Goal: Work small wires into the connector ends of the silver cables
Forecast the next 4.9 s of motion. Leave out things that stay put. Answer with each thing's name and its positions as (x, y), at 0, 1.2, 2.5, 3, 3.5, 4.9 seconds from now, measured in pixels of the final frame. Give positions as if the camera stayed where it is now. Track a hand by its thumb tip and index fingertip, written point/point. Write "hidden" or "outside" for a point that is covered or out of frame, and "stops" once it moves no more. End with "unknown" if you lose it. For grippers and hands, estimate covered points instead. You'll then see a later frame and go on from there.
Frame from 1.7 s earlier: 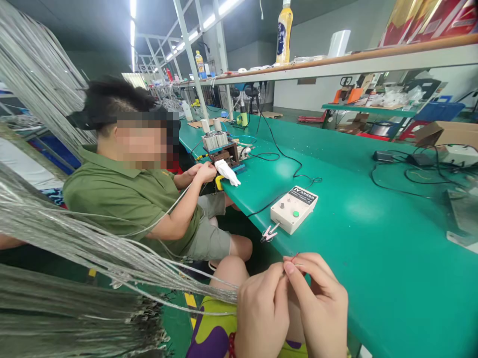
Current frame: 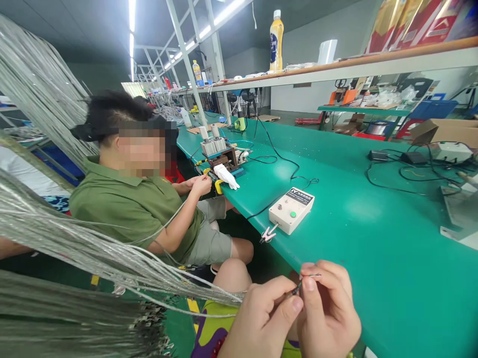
silver cable with thin wire ends: (298, 288) (286, 304) (297, 318) (283, 289) (291, 293) (286, 292)
left hand: (298, 295)/(294, 316) (287, 297)/(281, 326) (300, 316)/(297, 342) (288, 289)/(282, 316) (295, 295)/(276, 321) (290, 294)/(272, 325)
right hand: (306, 278)/(301, 279) (347, 256)/(339, 262) (327, 256)/(324, 266) (285, 286)/(282, 287) (297, 266)/(294, 274) (295, 266)/(293, 272)

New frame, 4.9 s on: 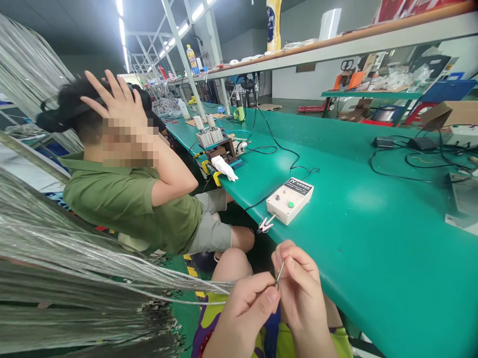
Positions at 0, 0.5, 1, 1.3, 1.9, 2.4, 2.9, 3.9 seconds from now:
silver cable with thin wire ends: (277, 282) (275, 275) (287, 281) (266, 259) (286, 254) (305, 273) (285, 270) (277, 270)
left hand: (280, 284)/(263, 313) (276, 275)/(270, 303) (293, 287)/(276, 319) (271, 262)/(268, 290) (278, 260)/(288, 273) (294, 281)/(299, 303) (292, 273)/(284, 297) (275, 275)/(275, 296)
right hand: (287, 257)/(285, 262) (280, 271)/(274, 276) (308, 245)/(304, 254) (302, 246)/(293, 248) (287, 249)/(284, 262) (311, 251)/(308, 259) (300, 255)/(285, 261) (289, 258)/(274, 264)

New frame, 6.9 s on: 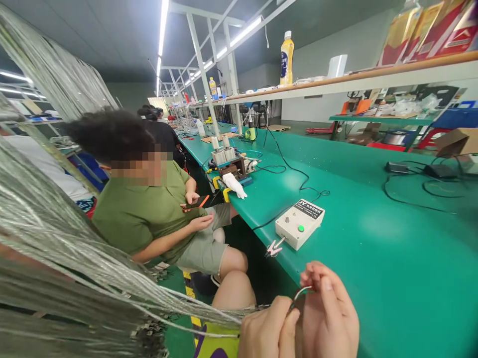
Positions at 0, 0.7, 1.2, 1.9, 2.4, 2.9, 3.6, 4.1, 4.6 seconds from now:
silver cable with thin wire ends: (294, 303) (304, 313) (298, 297) (293, 298) (292, 315) (293, 305) (284, 308) (287, 306) (300, 324)
left hand: (282, 302)/(289, 320) (291, 314)/(298, 336) (292, 306)/(304, 315) (288, 297)/(300, 306) (288, 314)/(288, 345) (287, 309)/(294, 333) (287, 308)/(289, 342) (291, 308)/(290, 341) (298, 331)/outside
right hand: (321, 278)/(309, 272) (317, 279)/(305, 290) (304, 288)/(298, 296) (294, 282)/(289, 290) (325, 275)/(314, 277) (297, 287)/(294, 299) (291, 293)/(280, 299) (289, 297)/(289, 309) (310, 292)/(306, 301)

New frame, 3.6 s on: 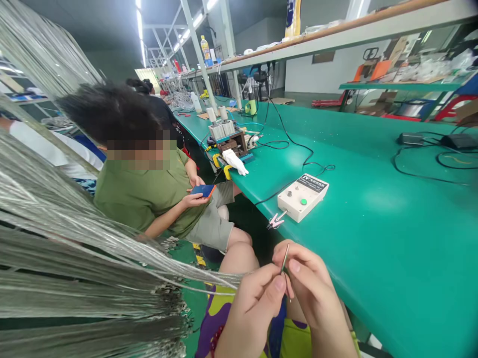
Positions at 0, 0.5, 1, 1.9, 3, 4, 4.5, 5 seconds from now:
silver cable with thin wire ends: (282, 271) (284, 271) (296, 285) (283, 280) (289, 278) (298, 277) (301, 287) (302, 288)
left hand: (285, 272)/(285, 299) (288, 272)/(287, 298) (294, 290)/(286, 317) (283, 276)/(283, 296) (295, 282)/(292, 317) (299, 280)/(290, 316) (304, 286)/(290, 319) (305, 285)/(291, 320)
right hand: (288, 259)/(278, 264) (287, 263)/(287, 273) (307, 258)/(303, 265) (287, 282)/(284, 285) (318, 266)/(305, 264) (302, 275)/(298, 272) (310, 289)/(301, 288) (311, 281)/(299, 275)

